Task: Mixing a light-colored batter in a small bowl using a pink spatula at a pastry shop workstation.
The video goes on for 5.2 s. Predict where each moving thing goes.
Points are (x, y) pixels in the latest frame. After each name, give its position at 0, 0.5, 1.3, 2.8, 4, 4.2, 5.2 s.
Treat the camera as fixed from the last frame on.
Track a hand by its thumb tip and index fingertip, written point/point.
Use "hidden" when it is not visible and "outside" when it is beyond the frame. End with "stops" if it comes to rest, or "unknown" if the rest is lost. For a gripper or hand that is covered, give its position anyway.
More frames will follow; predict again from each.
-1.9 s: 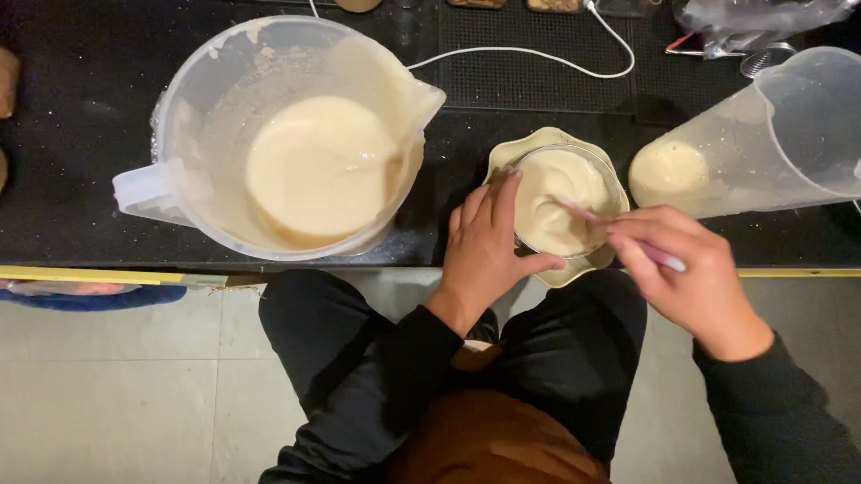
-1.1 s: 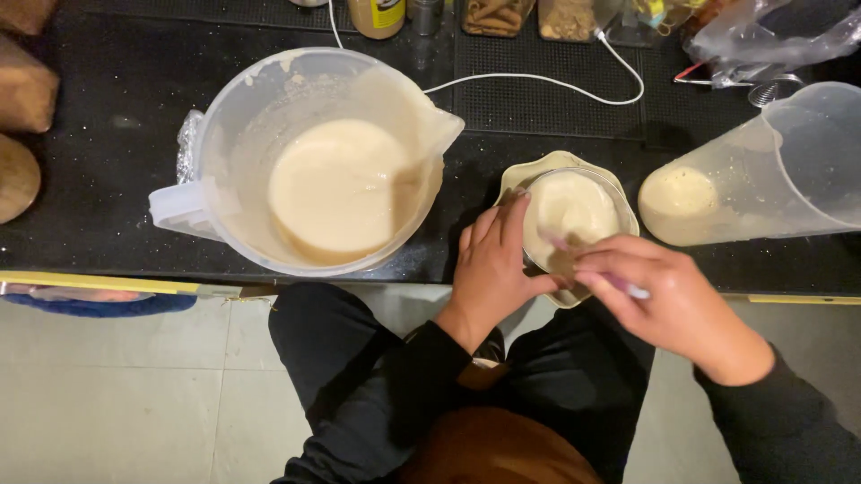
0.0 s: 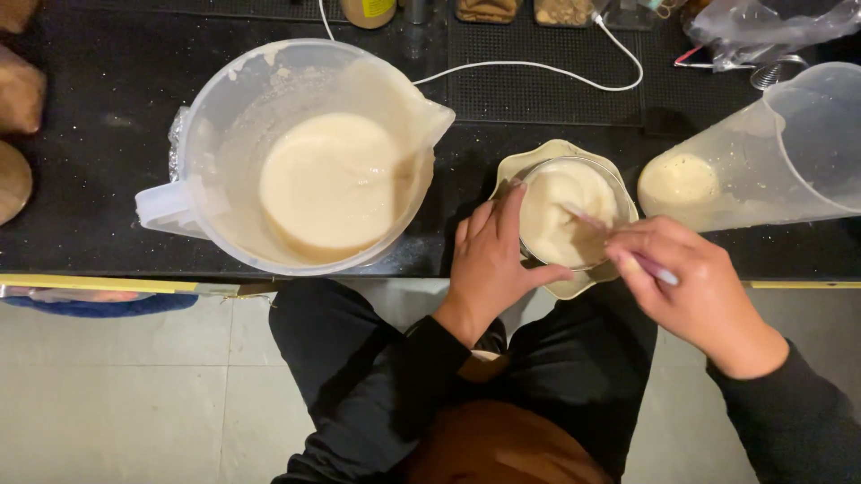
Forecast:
pink silicone spatula: (616, 242) (596, 263) (636, 227) (665, 264) (703, 288) (645, 350) (598, 319)
left hand: (571, 280)/(521, 188) (562, 276)/(521, 190) (586, 268)/(534, 195) (532, 273)/(514, 221) (507, 252)/(507, 218) (496, 241)/(498, 206) (480, 250)/(481, 213)
right hand: (614, 258)/(607, 248) (586, 276)/(576, 267) (621, 235)/(618, 217) (665, 273)/(651, 265) (729, 291)/(717, 287) (645, 380)/(638, 368) (603, 350)/(597, 344)

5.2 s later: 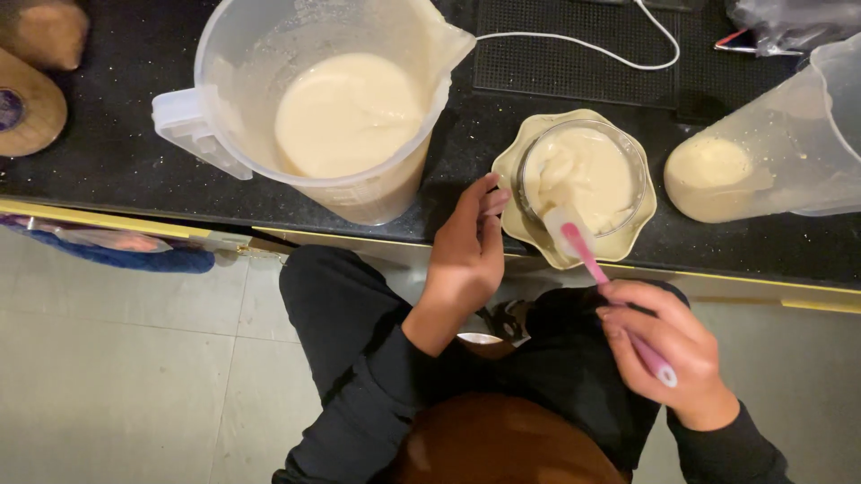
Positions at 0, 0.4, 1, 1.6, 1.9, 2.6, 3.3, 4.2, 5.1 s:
pink silicone spatula: (608, 293) (571, 289) (626, 266) (617, 259) (652, 254) (679, 260) (653, 245) (646, 234) (657, 226)
left hand: (490, 218)/(495, 180) (485, 225)/(487, 186) (491, 213)/(497, 173) (485, 217)/(494, 178) (506, 221)/(506, 188) (540, 242)/(533, 214) (591, 258)/(544, 149) (586, 248)/(555, 137) (594, 250)/(554, 137)
right hand: (612, 326)/(605, 319) (573, 317)/(562, 309) (641, 273)/(627, 270) (619, 275)/(611, 267) (661, 252)/(647, 257) (687, 263)/(677, 262) (646, 258)/(636, 244) (630, 237)/(621, 239) (631, 224)/(621, 223)

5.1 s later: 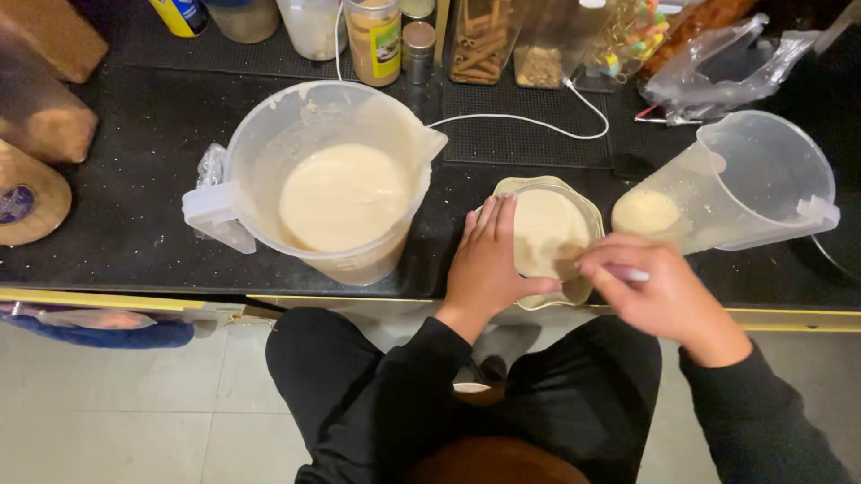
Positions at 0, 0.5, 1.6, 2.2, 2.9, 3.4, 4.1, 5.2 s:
pink silicone spatula: (604, 268) (625, 238) (607, 249) (589, 250) (601, 248) (561, 268) (584, 266) (589, 255)
right hand: (583, 268)/(576, 267) (634, 227)/(619, 245) (604, 270)/(594, 255) (590, 276)/(575, 255) (597, 265)/(584, 250) (562, 281)/(533, 269) (580, 285)/(565, 276) (589, 266)/(574, 262)

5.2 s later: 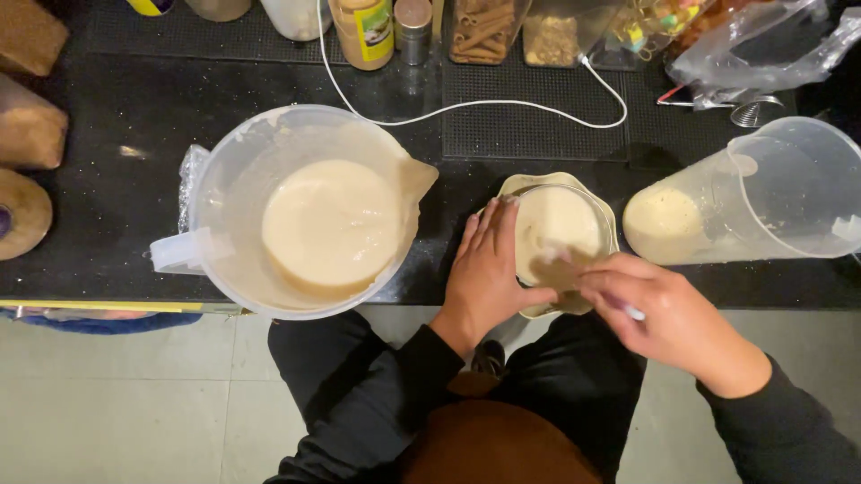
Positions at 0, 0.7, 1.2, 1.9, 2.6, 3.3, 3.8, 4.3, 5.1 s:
pink silicone spatula: (595, 284) (599, 273) (615, 273) (586, 309) (610, 291) (614, 272) (602, 285) (604, 267) (614, 278)
right hand: (594, 297)/(578, 290) (586, 293)/(577, 282) (604, 298)/(596, 286) (581, 331)/(565, 321) (606, 304)/(588, 295) (616, 269)/(604, 277) (598, 310)/(590, 292) (600, 291)/(587, 276) (602, 297)/(594, 283)

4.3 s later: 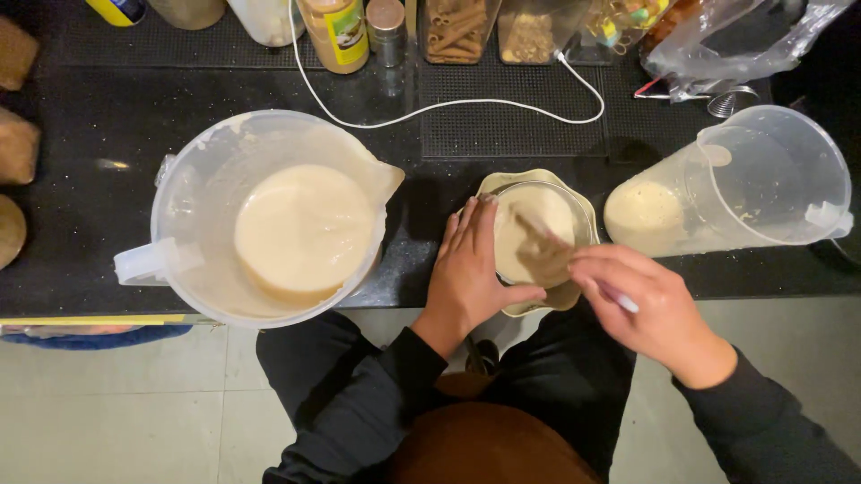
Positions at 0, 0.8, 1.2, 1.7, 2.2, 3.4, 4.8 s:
pink silicone spatula: (581, 263) (590, 274) (597, 253) (622, 261) (574, 282) (574, 251) (606, 231)
right hand: (578, 288)/(565, 273) (579, 293)/(571, 279) (597, 268)/(593, 264) (629, 239)/(612, 272) (574, 304)/(559, 293) (574, 273)/(564, 258) (618, 216)/(602, 235)

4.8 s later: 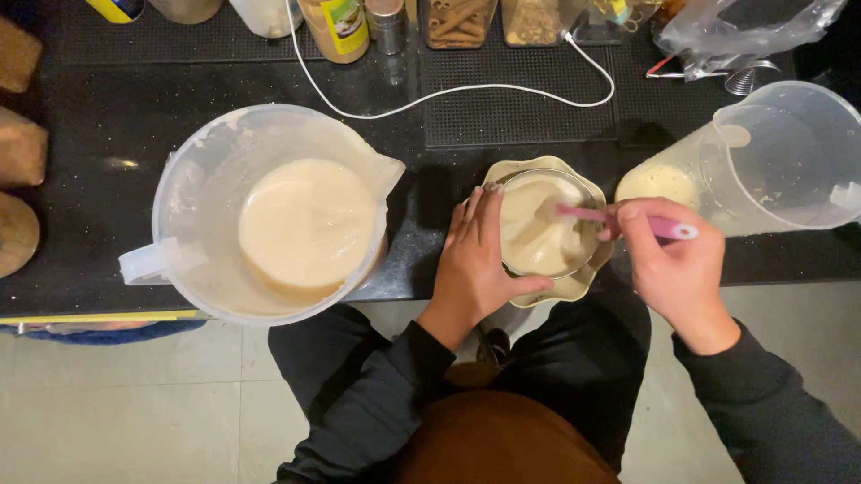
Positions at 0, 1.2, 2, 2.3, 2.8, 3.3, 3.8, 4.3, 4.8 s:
pink silicone spatula: (616, 219) (621, 223) (627, 248) (613, 254) (642, 236) (570, 270) (589, 276) (582, 269) (609, 258)
left hand: (552, 287)/(498, 191) (549, 290)/(497, 191) (549, 288)/(496, 190) (549, 286)/(497, 192) (547, 289)/(497, 191) (533, 289)/(498, 190) (544, 286)/(497, 193) stops
right hand: (628, 203)/(611, 224) (617, 212)/(608, 209) (634, 235)/(614, 252) (613, 244)/(601, 258) (641, 229)/(633, 236) (561, 278)/(553, 276) (584, 287)/(579, 281) (588, 259)/(579, 278) (608, 254)/(602, 266)

